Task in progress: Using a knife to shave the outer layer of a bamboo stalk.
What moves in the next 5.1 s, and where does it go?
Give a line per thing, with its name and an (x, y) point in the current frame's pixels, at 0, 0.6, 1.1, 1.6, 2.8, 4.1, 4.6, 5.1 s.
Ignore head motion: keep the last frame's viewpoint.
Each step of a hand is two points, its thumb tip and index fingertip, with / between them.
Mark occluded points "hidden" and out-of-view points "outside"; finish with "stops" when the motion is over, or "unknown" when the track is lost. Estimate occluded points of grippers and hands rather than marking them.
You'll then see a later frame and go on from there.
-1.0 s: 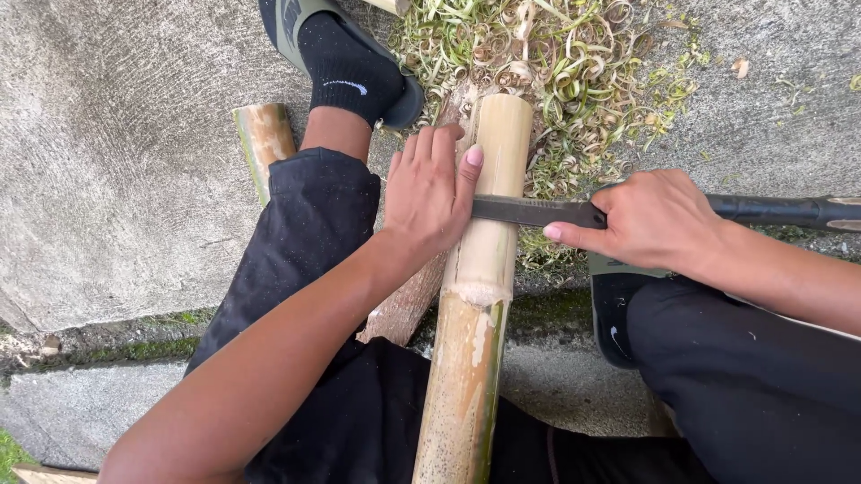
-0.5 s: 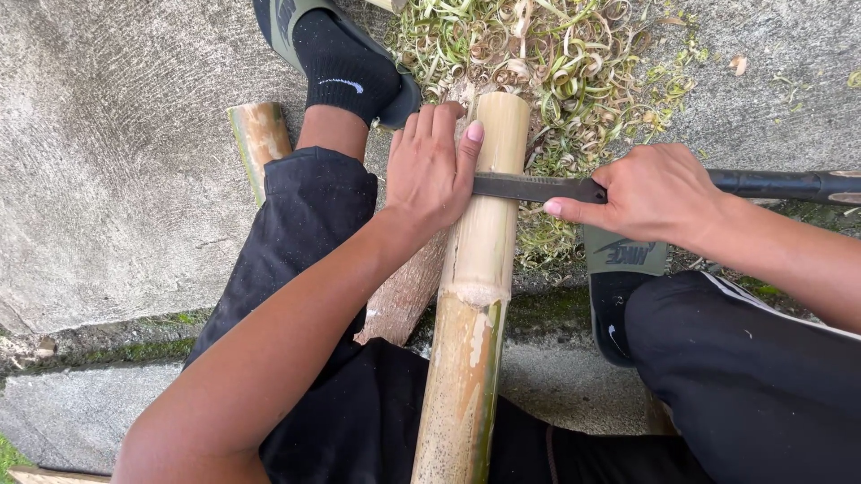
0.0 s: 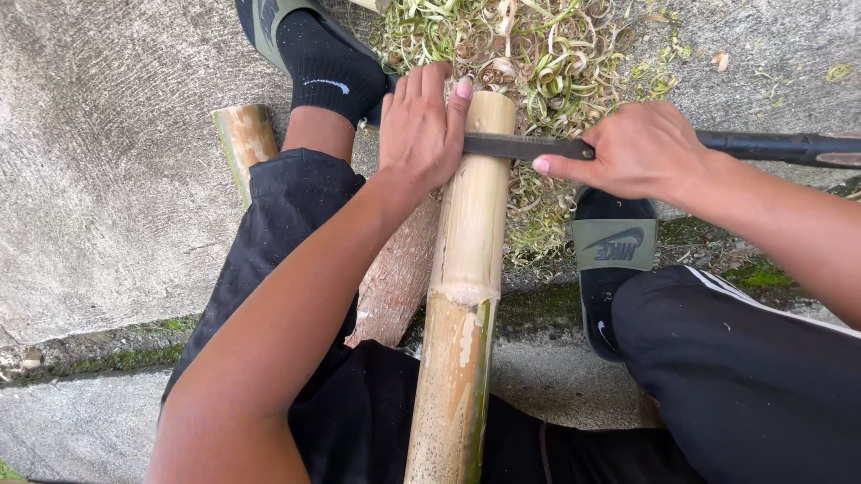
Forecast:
long knife with black handle: (599, 148) (605, 198) (590, 233) (589, 213) (594, 186) (822, 177) hidden hidden
long partly shaved bamboo stalk: (464, 292) (464, 292) (464, 292) (464, 292) (464, 292) (470, 344) (506, 333) (495, 332)
left hand: (464, 83)/(450, 74) (469, 134)/(444, 115) (462, 186)/(442, 156) (459, 173)/(442, 144) (465, 148)/(441, 122) (515, 324)/(431, 243) (530, 286)/(453, 220) (523, 296)/(434, 239)
right hand: (543, 174)/(620, 177) (549, 218)/(620, 227) (535, 257)/(613, 256) (534, 242)/(618, 241) (540, 215)/(622, 217) (827, 189)/(835, 244) unknown

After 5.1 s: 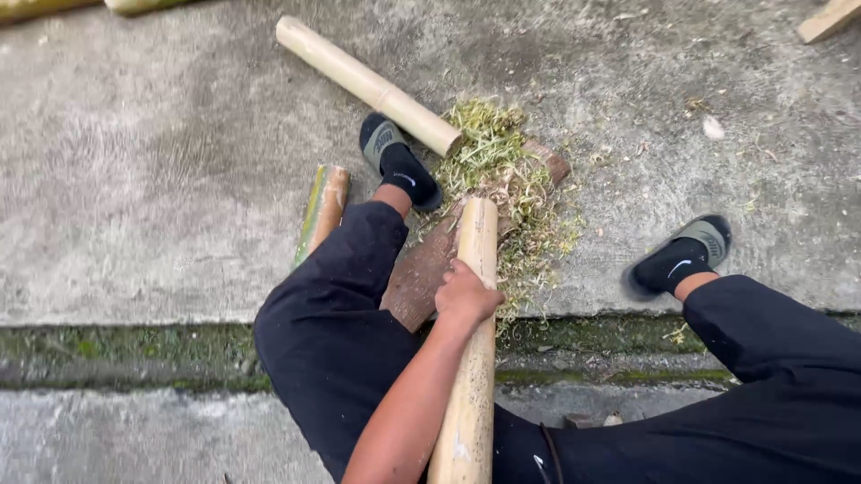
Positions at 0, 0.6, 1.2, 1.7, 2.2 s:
long knife with black handle: hidden (555, 258) (564, 285) (553, 269) (554, 269)
long partly shaved bamboo stalk: (472, 343) (481, 323) (480, 299) (476, 292) (476, 292)
left hand: (503, 304)/(448, 264) (491, 282)/(465, 282) (501, 221)/(484, 222) (492, 201)/(480, 199) (481, 206)/(471, 207)
right hand: (762, 153)/(783, 195) (522, 261)/(547, 280) (514, 297)/(551, 316) (510, 285)/(548, 302) (509, 285)/(552, 302)

